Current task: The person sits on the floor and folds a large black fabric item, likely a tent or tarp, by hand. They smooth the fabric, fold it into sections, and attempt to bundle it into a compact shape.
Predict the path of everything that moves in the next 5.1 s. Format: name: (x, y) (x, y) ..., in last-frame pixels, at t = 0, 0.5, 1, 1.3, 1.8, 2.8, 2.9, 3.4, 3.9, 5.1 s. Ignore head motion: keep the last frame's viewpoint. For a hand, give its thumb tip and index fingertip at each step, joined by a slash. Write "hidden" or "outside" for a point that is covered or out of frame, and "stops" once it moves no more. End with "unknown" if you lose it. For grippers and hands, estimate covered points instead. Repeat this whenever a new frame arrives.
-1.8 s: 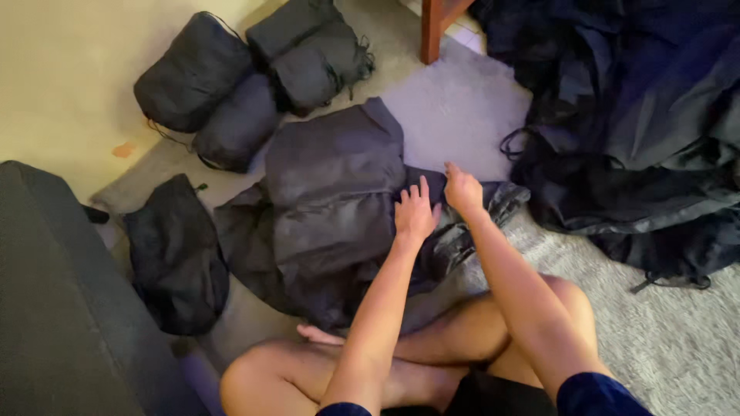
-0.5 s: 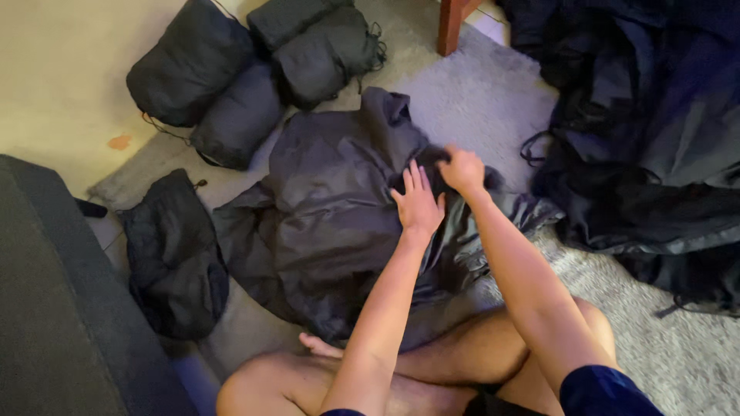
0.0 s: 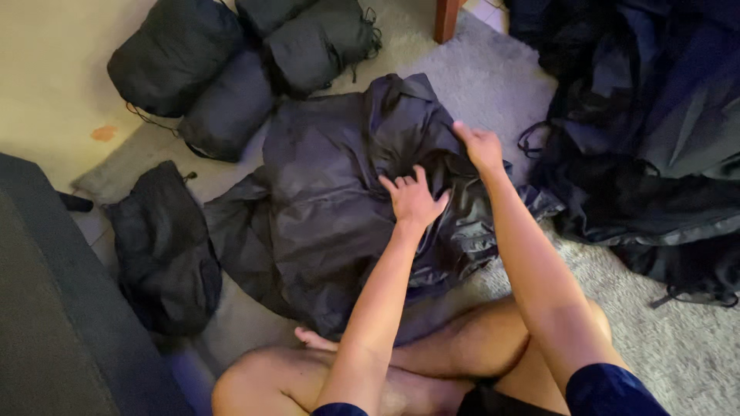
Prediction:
large black fabric cover: (358, 213) (366, 213) (363, 215) (364, 212) (356, 204) (364, 203) (365, 208) (373, 204) (378, 216) (384, 222)
left hand: (451, 194)/(415, 167) (461, 176)/(429, 142) (454, 161)/(429, 131) (460, 167)/(436, 120) (460, 165)/(443, 128) (469, 153)/(451, 130) (477, 157)/(461, 132) (481, 191)/(474, 154) (512, 287)/(505, 229) (455, 305)/(449, 280)
right hand: (454, 125)/(460, 140) (464, 131)/(464, 129) (455, 140)/(461, 121) (461, 123)/(454, 88) (468, 114)/(457, 106) (490, 122)/(502, 105) (490, 121)/(512, 114) (506, 160)/(539, 142) (494, 200)/(510, 161) (473, 297)/(453, 276)

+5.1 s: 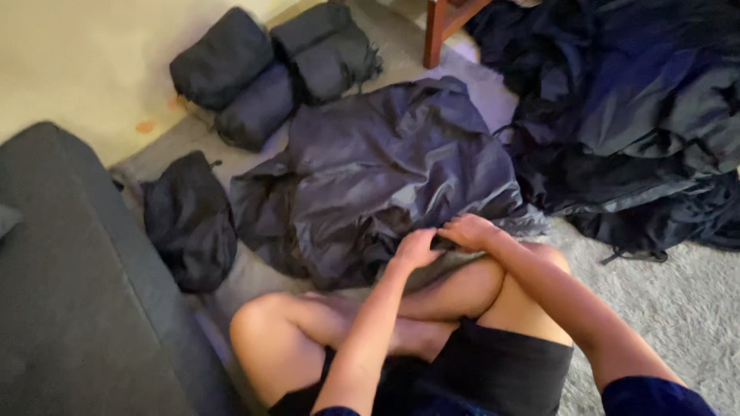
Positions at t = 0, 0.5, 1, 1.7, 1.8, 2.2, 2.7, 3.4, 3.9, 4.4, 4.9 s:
left hand: (442, 251)/(437, 234) (393, 267)/(391, 249) (376, 284)/(371, 241) (344, 277)/(348, 266) (349, 279)/(350, 265) (336, 271)/(331, 267) (378, 274)/(350, 258) (324, 181)/(317, 177) (313, 159)/(299, 149) (319, 155)/(317, 142) (321, 145)/(321, 147)
right hand: (458, 249)/(441, 232) (405, 258)/(395, 248) (404, 265)/(386, 238) (413, 266)/(392, 245) (411, 273)/(393, 247) (403, 258)/(392, 247) (375, 263)/(380, 244) (331, 181)/(332, 167) (309, 142)/(314, 134) (358, 124)/(364, 121) (342, 128)/(338, 98)

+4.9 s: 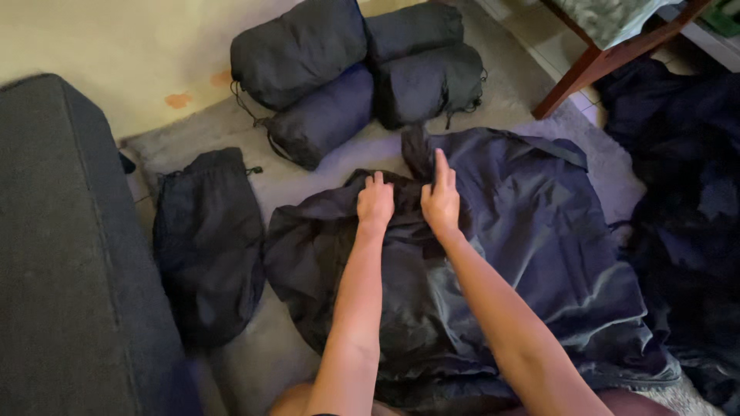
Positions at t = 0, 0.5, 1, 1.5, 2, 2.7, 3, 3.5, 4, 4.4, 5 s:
large black fabric cover: (465, 266) (466, 267) (463, 275) (457, 275) (458, 272) (456, 273) (457, 273) (456, 270) (453, 268) stops
left hand: (389, 191)/(388, 191) (396, 186)/(396, 189) (392, 192)/(392, 179) (371, 181)/(363, 157) (388, 205)/(385, 199) (349, 176)/(352, 164) (366, 185)/(352, 189) (321, 187)/(322, 180) (355, 233)/(346, 213) (388, 211)/(384, 180) (367, 184)/(347, 164)
right hand: (430, 186)/(437, 150) (429, 194)/(428, 173) (456, 204)/(456, 179) (465, 205)/(467, 180) (464, 201)/(465, 177) (469, 200)/(474, 176) (473, 195)/(483, 171) (468, 187)/(486, 156) (465, 191)/(482, 160) (453, 195)/(467, 163) (443, 195)/(459, 161)

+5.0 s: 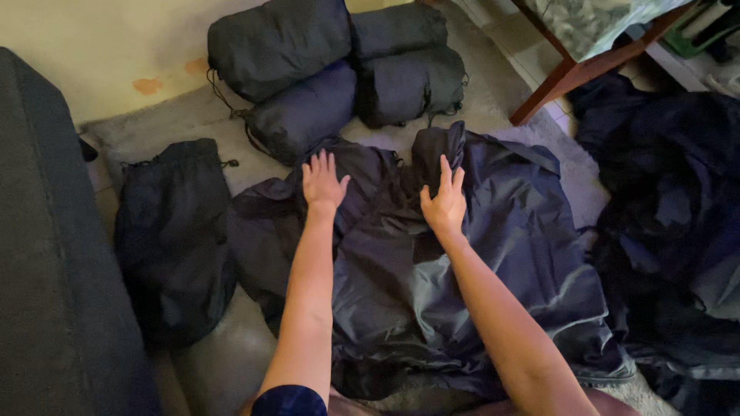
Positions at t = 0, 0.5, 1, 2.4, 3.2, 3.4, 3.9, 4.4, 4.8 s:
large black fabric cover: (428, 260) (431, 252) (429, 260) (424, 266) (416, 275) (417, 274) (424, 274) (425, 261) (415, 264)
left hand: (350, 176)/(331, 155) (390, 189)/(383, 171) (352, 181)/(323, 166) (423, 225)/(411, 214) (396, 194)/(396, 194) (387, 190)/(388, 180) (391, 190)/(381, 170) (418, 218)/(403, 186) (408, 217)/(410, 189)
right hand: (425, 189)/(442, 156) (377, 169)/(400, 131) (485, 206)/(491, 188) (462, 222)/(474, 208) (485, 176)/(483, 172) (507, 173)/(506, 172) (512, 171)/(515, 167) (484, 202)/(496, 175) (456, 219)/(459, 187)

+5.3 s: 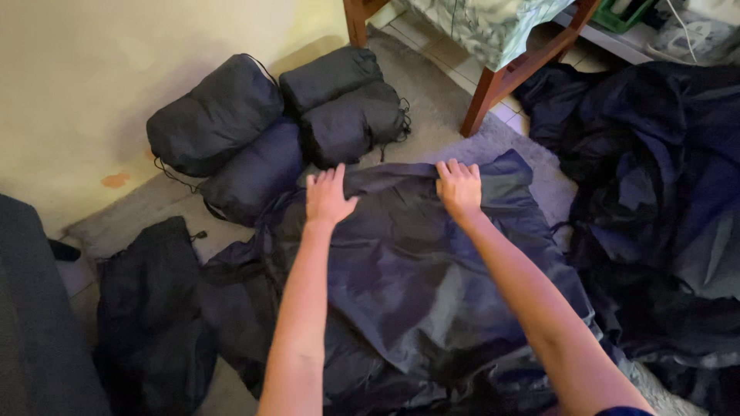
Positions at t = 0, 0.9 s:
large black fabric cover: (405, 295) (406, 279)
left hand: (356, 199)/(342, 166) (304, 187)/(294, 177)
right hand: (440, 180)/(439, 170) (419, 199)/(425, 172)

